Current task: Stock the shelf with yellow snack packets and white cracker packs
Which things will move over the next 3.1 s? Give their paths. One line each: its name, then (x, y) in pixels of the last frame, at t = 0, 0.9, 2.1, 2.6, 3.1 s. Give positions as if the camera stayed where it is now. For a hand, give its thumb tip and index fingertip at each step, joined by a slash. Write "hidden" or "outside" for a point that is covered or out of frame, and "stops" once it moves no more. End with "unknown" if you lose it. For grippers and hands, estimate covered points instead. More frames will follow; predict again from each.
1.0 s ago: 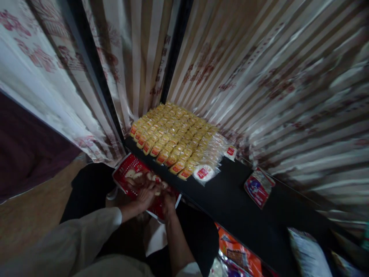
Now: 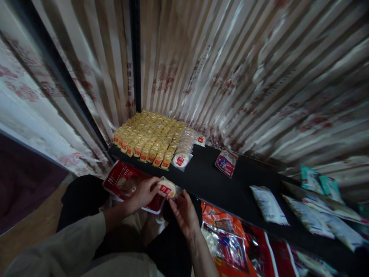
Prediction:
white cracker pack with red label: (168, 189) (203, 179) (202, 144) stops
left hand: (158, 186)/(161, 185) (200, 184)/(200, 181) unknown
right hand: (181, 189)/(175, 190) (210, 187)/(210, 185) (205, 145)/(205, 143) unknown

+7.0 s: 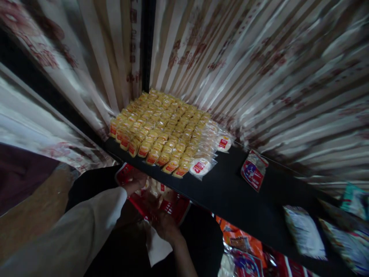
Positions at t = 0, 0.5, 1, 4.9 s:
white cracker pack with red label: (157, 189) (171, 215) (236, 193) (225, 148)
right hand: (155, 222)/(151, 215) (176, 220)/(177, 206) (243, 203)/(239, 195) unknown

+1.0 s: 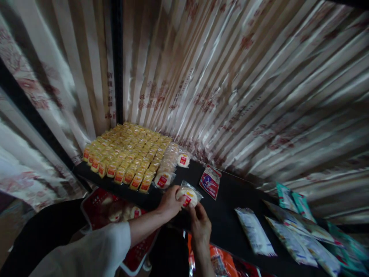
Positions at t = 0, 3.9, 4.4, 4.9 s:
white cracker pack with red label: (187, 197) (183, 164) stops

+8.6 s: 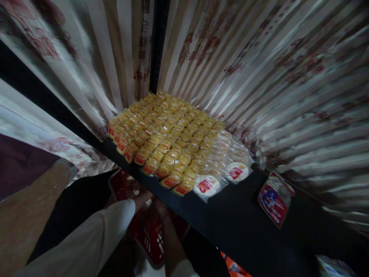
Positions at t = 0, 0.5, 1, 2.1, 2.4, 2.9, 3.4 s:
white cracker pack with red label: hidden hidden (155, 221) (244, 234) (250, 207) (235, 177) (235, 175)

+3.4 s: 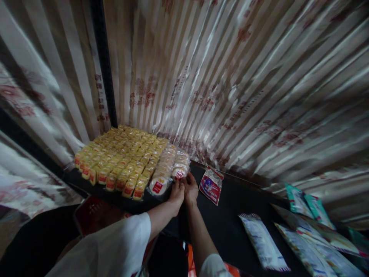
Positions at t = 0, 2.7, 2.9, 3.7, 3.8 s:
white cracker pack with red label: hidden (118, 233) (119, 241) (176, 212) (180, 206)
left hand: (182, 184)/(178, 179) (112, 232)/(115, 226) (112, 240)/(115, 232) (166, 220)/(171, 207) (173, 216)/(175, 203)
right hand: (184, 178)/(187, 173) (121, 233)/(127, 224) unknown

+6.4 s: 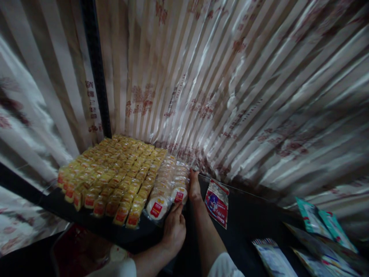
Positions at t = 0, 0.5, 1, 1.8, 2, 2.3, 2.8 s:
left hand: (180, 217)/(183, 203) (178, 228)/(184, 214) (163, 228)/(167, 210) (161, 218)/(164, 204) (161, 216)/(163, 203) stops
right hand: (198, 171)/(188, 167) (205, 188)/(198, 180) unknown

